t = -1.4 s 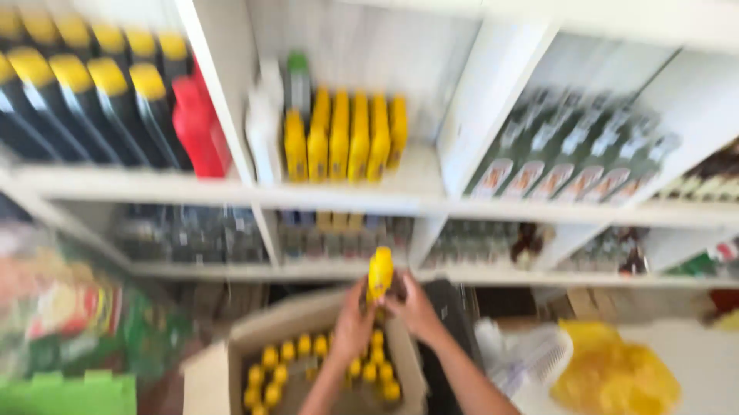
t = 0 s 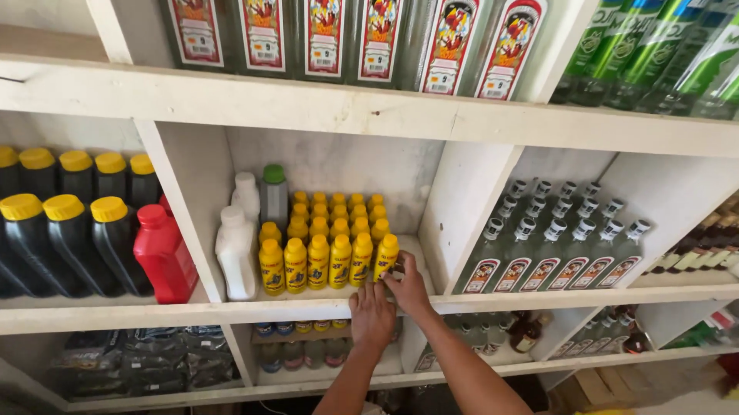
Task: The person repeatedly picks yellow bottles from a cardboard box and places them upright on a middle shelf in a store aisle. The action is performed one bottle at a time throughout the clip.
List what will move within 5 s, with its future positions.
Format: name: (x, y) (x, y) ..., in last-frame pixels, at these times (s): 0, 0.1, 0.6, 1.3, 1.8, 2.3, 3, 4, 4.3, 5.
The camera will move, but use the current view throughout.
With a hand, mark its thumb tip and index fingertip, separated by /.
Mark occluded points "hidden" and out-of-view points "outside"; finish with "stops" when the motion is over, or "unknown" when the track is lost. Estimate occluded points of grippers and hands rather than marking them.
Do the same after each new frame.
right hand: (383, 273)/(396, 252) (382, 274)/(395, 253) (378, 274)/(388, 253) (389, 272)/(400, 256) outside outside outside outside outside outside

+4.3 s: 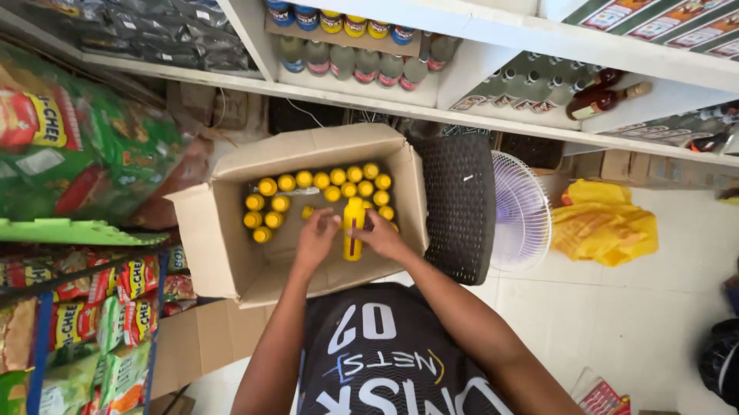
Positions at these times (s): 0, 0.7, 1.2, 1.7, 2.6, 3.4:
small yellow bottle: (353, 228) (370, 229) (395, 209) (499, 79) outside outside
left hand: (342, 220)/(336, 212) (360, 232)/(358, 219) (377, 214)/(376, 202) (447, 99)/(446, 71) outside outside
right hand: (351, 233)/(353, 213) (374, 230)/(372, 214) (389, 221)/(394, 187) (463, 105)/(495, 57) outside outside

